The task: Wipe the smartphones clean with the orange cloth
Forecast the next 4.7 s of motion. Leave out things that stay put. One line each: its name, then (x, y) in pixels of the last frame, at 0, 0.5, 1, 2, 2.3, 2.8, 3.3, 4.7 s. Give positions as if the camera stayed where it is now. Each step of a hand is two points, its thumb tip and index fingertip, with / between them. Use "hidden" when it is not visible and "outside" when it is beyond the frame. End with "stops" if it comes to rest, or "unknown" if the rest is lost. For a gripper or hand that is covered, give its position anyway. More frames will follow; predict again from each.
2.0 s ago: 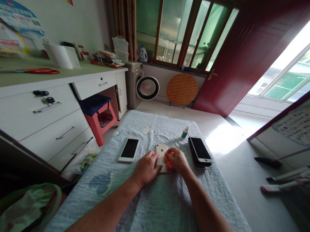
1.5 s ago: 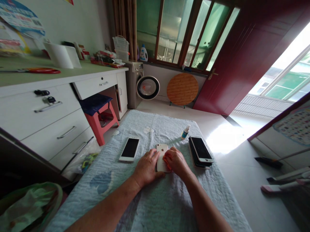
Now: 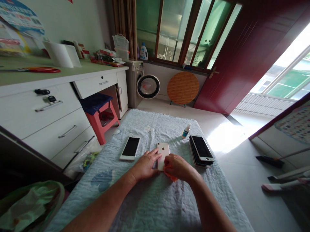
orange cloth: (170, 176) (169, 180) (172, 182) (172, 170) (170, 164) (164, 169) (167, 158) (160, 163)
right hand: (168, 169)/(166, 168) (163, 170)/(162, 169) (165, 169)/(163, 169) (171, 160)/(170, 161) (169, 156)/(167, 156) (162, 164)/(159, 167) (166, 151)/(165, 156) (158, 162)/(158, 167)

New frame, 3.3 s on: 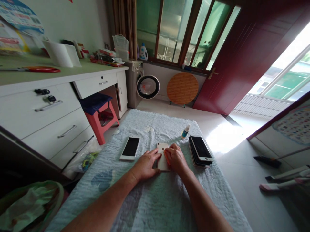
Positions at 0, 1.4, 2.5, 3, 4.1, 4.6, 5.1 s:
orange cloth: (167, 158) (160, 163) hidden hidden hidden hidden hidden
left hand: (159, 172)/(163, 156) (162, 170)/(161, 151) (163, 167)/(161, 149) (161, 164)/(161, 148) (163, 159)/(162, 149) stops
right hand: (166, 151)/(165, 156) (158, 162)/(157, 167) (172, 168)/(169, 169) (165, 169)/(168, 172) (163, 170)/(164, 168) stops

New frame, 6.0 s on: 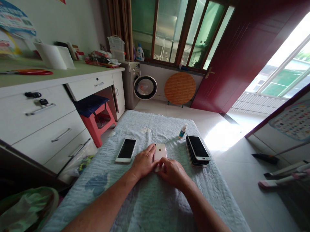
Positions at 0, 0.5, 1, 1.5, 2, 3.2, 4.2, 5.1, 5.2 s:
left hand: (159, 160)/(157, 146) (158, 159)/(157, 146) (157, 159)/(157, 147) (157, 159)/(157, 146) (158, 157)/(157, 147) stops
right hand: (161, 172)/(161, 168) (160, 172)/(161, 168) (160, 171)/(161, 168) (161, 172)/(161, 169) (157, 172)/(161, 164) (158, 169)/(162, 164) (165, 169)/(163, 168) (171, 160)/(167, 156) (171, 161)/(167, 159)

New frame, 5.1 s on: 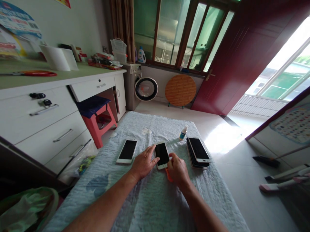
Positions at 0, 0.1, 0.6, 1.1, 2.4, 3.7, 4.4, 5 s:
rose gold iPhone: (162, 155) (162, 155) (162, 156) (161, 156) (161, 157) (199, 147) (197, 148) (199, 149)
left hand: (158, 157)/(157, 146) (158, 157)/(156, 146) (155, 158)/(157, 146) (154, 157)/(157, 146) (152, 157)/(158, 145) (152, 154)/(154, 143) (143, 148)/(145, 137) (136, 150)/(132, 139)
right hand: (171, 162)/(167, 158) (171, 162)/(168, 161) (166, 160)/(166, 157) (161, 164)/(164, 150) (162, 167)/(163, 154) (196, 149)/(203, 144) (193, 151)/(202, 145) (178, 158)/(176, 156)

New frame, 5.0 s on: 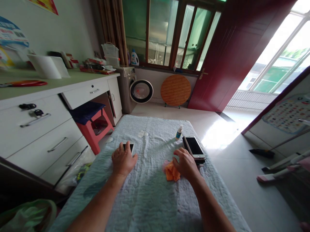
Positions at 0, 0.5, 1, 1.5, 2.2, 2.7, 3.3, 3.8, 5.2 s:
orange cloth: (170, 171) (168, 172) (164, 164) (163, 164) (163, 163) (167, 159) (159, 164) (156, 160) (160, 154)
white smartphone: (126, 151) (129, 152) (138, 154) (147, 157) (147, 163) (155, 163) (157, 164) (155, 163) (159, 158)
left hand: (133, 153)/(128, 142) (134, 153)/(127, 141) (141, 156)/(138, 141) (149, 162)/(149, 145) (150, 160)/(144, 146) (156, 168)/(154, 148) (159, 179)/(157, 149) (157, 177)/(156, 149) (160, 172)/(159, 155)
right hand: (175, 158)/(173, 156) (170, 164)/(169, 167) (170, 157)/(168, 152) (170, 161)/(165, 155) (163, 169)/(164, 160) (170, 156)/(166, 153) (164, 159)/(162, 151) (160, 165)/(159, 162) (163, 156)/(160, 159)

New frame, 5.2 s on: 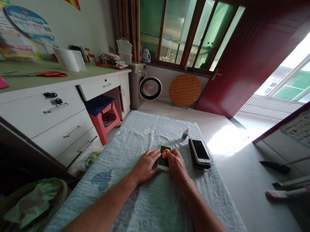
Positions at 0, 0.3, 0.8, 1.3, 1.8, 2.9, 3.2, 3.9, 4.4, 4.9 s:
orange cloth: (166, 154) (162, 159) (162, 164) (163, 164) (162, 166) (168, 155) (167, 165) (169, 170) (169, 151) (162, 145)
right hand: (167, 156)/(164, 158) (164, 162)/(161, 165) (164, 166)/(160, 171) (164, 166)/(161, 171) (164, 167)/(162, 173) (172, 158)/(166, 159) (169, 166)/(168, 169) (171, 169)/(169, 174) (171, 152)/(166, 154) (163, 146)/(160, 150)

